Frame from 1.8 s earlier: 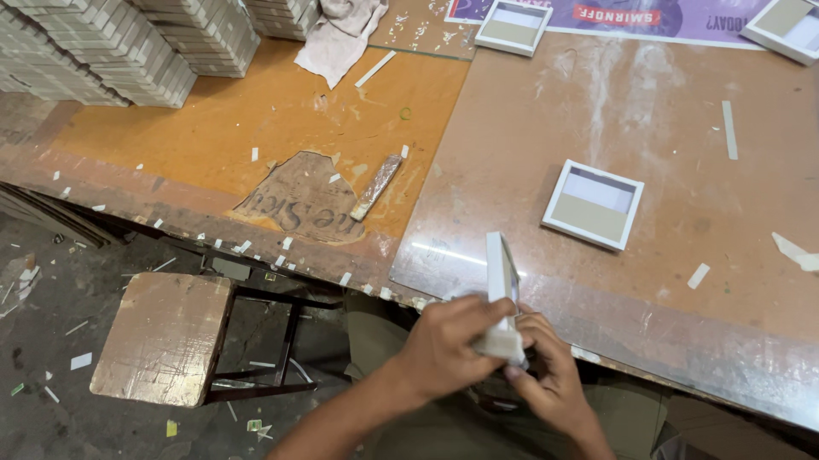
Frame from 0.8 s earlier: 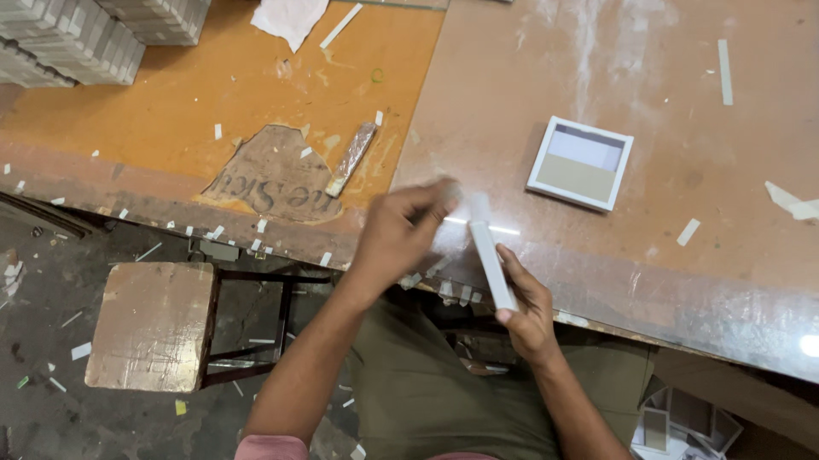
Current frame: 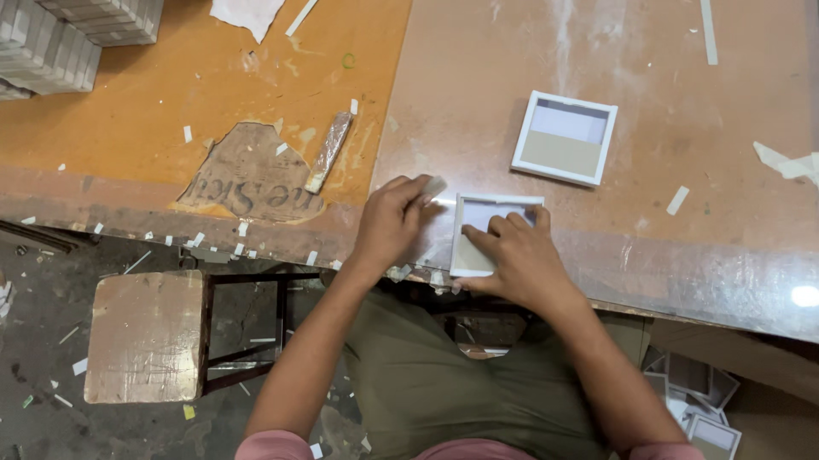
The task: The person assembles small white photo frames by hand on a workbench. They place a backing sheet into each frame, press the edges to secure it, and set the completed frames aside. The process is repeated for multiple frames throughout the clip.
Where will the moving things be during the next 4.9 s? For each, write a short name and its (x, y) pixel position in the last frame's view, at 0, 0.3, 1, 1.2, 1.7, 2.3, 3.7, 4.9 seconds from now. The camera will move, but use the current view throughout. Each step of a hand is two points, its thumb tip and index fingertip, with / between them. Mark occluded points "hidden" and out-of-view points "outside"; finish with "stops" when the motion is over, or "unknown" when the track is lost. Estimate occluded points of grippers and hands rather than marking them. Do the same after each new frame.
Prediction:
flat smoothing stick: (420, 194) (424, 204) (440, 241) (439, 217) hidden hidden (412, 175) (445, 234)
small white photo frame: (496, 236) (498, 233) (485, 228) (491, 237) (502, 244) (484, 238) (461, 244) (481, 276)
left hand: (426, 198)/(430, 179) (449, 200)/(462, 186) (441, 247)/(456, 229) (445, 221)/(448, 207) (486, 199)/(488, 190) (497, 219)/(506, 198) (418, 193)/(423, 162) (450, 233)/(457, 229)
right hand: (458, 288)/(470, 229) (464, 281)/(471, 230) (498, 285)/(476, 237) (503, 295)/(470, 250) (495, 300)/(490, 265) (494, 301)/(495, 273) (481, 280)/(475, 274) (461, 314)/(462, 270)

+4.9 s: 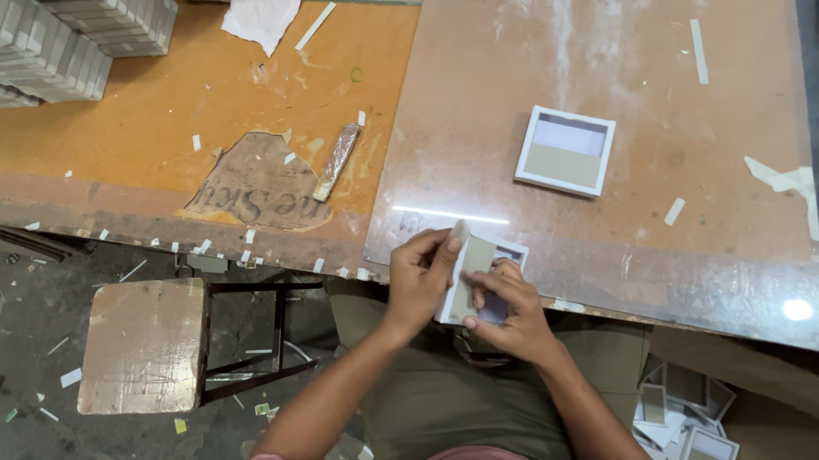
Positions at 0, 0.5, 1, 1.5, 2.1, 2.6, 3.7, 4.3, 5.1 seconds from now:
flat smoothing stick: (452, 240) (512, 267) (449, 192) (456, 190) (461, 228) (428, 272) (434, 267) (488, 205) (452, 152)
small white photo frame: (486, 281) (502, 275) (500, 258) (501, 242) (497, 239) (488, 240) hidden hidden hidden
small white photo frame: (566, 151) (566, 151) (566, 151) (566, 151) (566, 151) (566, 151) (530, 224) (514, 262) (479, 228)
left hand: (457, 240)/(463, 235) (521, 273)/(515, 249) (456, 194)/(455, 178) (491, 196)/(506, 186) (479, 230)/(485, 219) (445, 289)/(469, 282) (431, 277)/(439, 257) (477, 215)/(497, 188) (451, 160)/(456, 144)
right hand: (467, 319)/(467, 276) (491, 300)/(521, 248) (512, 269)/(540, 228) (480, 284)/(553, 225) (482, 293)/(555, 222) (493, 300)/(533, 236) (511, 265)/(520, 211) (521, 315)/(508, 248) (505, 260)/(490, 235)

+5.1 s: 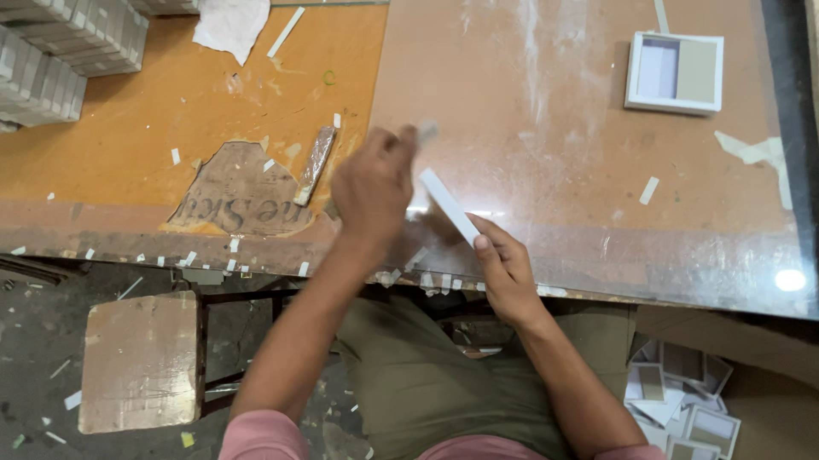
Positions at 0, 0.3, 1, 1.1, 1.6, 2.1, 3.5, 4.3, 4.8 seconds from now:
flat smoothing stick: (412, 141) (460, 224) (452, 228) (461, 247) (408, 174) (424, 214) (431, 351) (459, 296) (488, 266)
small white photo frame: (450, 215) (460, 213) (462, 218) (453, 216) (462, 214) (490, 231) (599, 294) hidden hidden
small white photo frame: (674, 73) (674, 73) (674, 73) (674, 73) (674, 73) (674, 73) (674, 73) (578, 182) (547, 224)
left hand: (412, 148)/(415, 132) (454, 224)/(455, 202) (443, 237)/(447, 213) (456, 253)/(457, 233) (407, 182)/(410, 177) (465, 206)/(470, 190) (448, 358)/(459, 344) (449, 300)/(458, 278) (480, 275)/(493, 257)
right hand: (479, 244)/(463, 221) (467, 266)/(460, 241) (473, 277)/(461, 249) (477, 260)/(461, 244) (478, 260)/(471, 245) (483, 281)/(519, 212) (614, 345)/(612, 281) (543, 215)/(553, 197) (495, 274)/(511, 249)

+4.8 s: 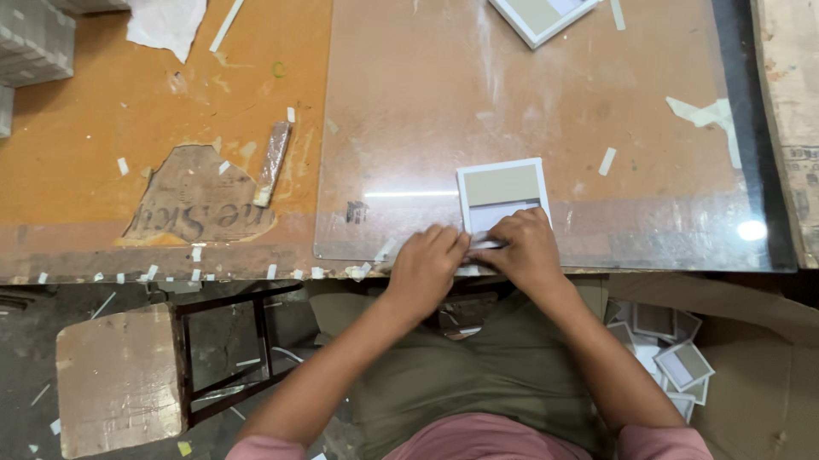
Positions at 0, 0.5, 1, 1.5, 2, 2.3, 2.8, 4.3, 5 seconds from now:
flat smoothing stick: (461, 248) (462, 252) (444, 194) (440, 211) (456, 247) (459, 278) (416, 206) (376, 215) (372, 206)
small white photo frame: (504, 203) (449, 219) (441, 219) (427, 224) (443, 238) (441, 222) (439, 203) (449, 215) (429, 217)
left hand: (453, 257)/(464, 239) (450, 268)/(454, 248) (428, 204)/(437, 180) (432, 222)/(443, 198) (453, 257)/(456, 232) (453, 291)/(454, 264) (412, 217)/(412, 193) (408, 207)/(409, 198) (394, 204)/(402, 190)
right hand: (469, 255)/(483, 229) (486, 248)/(476, 224) (479, 276)/(472, 254) (471, 262)/(455, 230) (455, 276)/(469, 214) (511, 231)/(465, 196) (446, 268)/(444, 249) (426, 273)/(438, 255) (431, 273)/(452, 268)

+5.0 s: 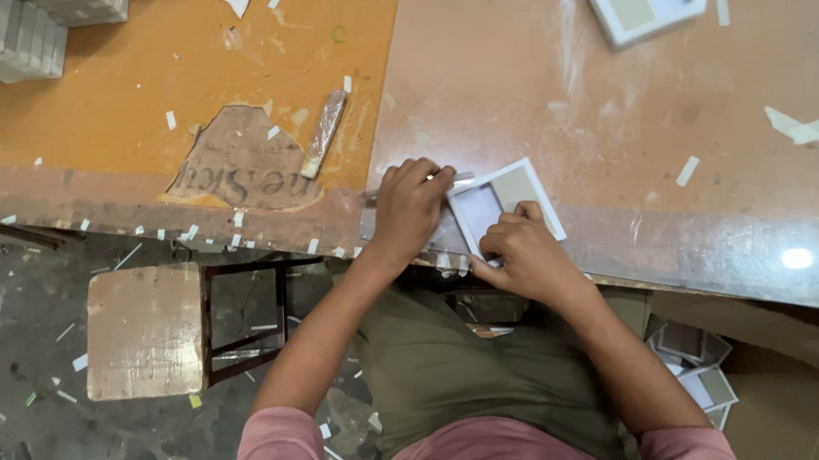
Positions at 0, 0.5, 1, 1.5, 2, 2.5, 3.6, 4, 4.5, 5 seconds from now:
flat smoothing stick: (420, 187) (398, 253) (433, 186) (439, 265) (460, 210) (396, 318) (469, 176) (457, 184) (465, 181) (472, 214)
small white photo frame: (505, 211) (514, 203) (489, 197) (473, 189) (471, 193) (612, 266) hidden hidden hidden hidden
small white photo frame: (645, 13) (645, 13) (645, 13) (645, 13) (645, 13) (645, 13) (595, 151) (586, 160) (606, 155) (602, 171)
left hand: (442, 187)/(453, 172) (394, 262)/(409, 244) (466, 173)/(469, 159) (476, 245)/(486, 228) (492, 231)/(506, 225) (411, 322)/(428, 312) (503, 185)/(520, 173) (489, 178)/(501, 159) (483, 187)/(498, 165) (493, 223)/(522, 207)
right hand: (472, 262)/(493, 260) (482, 246)/(490, 235) (516, 242)/(564, 195) (489, 232)/(528, 140) (490, 249)/(506, 159) (635, 316)/(660, 259) (516, 223)/(558, 181) (512, 223)/(544, 196) (535, 247)/(570, 209) (533, 236)/(556, 201)

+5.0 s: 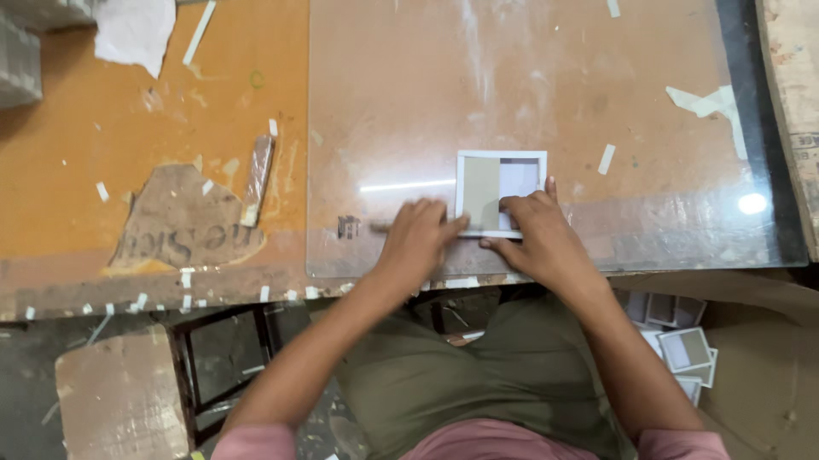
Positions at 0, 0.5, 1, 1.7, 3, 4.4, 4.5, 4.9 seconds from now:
flat smoothing stick: (422, 230) (438, 169) (436, 281) (417, 202) (387, 200) (402, 306) (394, 240) (423, 266)
small white photo frame: (502, 194) (518, 213) (518, 215) (487, 252) (462, 239) (422, 245) (420, 248) (438, 228)
left hand: (444, 236)/(469, 217) (472, 191)/(480, 168) (437, 280)/(462, 262) (436, 218)/(456, 198) (422, 181)/(435, 153) (443, 297)/(455, 264) (408, 246)/(420, 207) (421, 272)/(425, 241)
right hand: (483, 244)/(501, 206) (522, 256)/(535, 213) (516, 262)/(509, 209) (541, 243)/(479, 242) (481, 261)/(458, 242) (445, 285)/(429, 258) (447, 293)/(434, 253) (461, 280)/(445, 232)

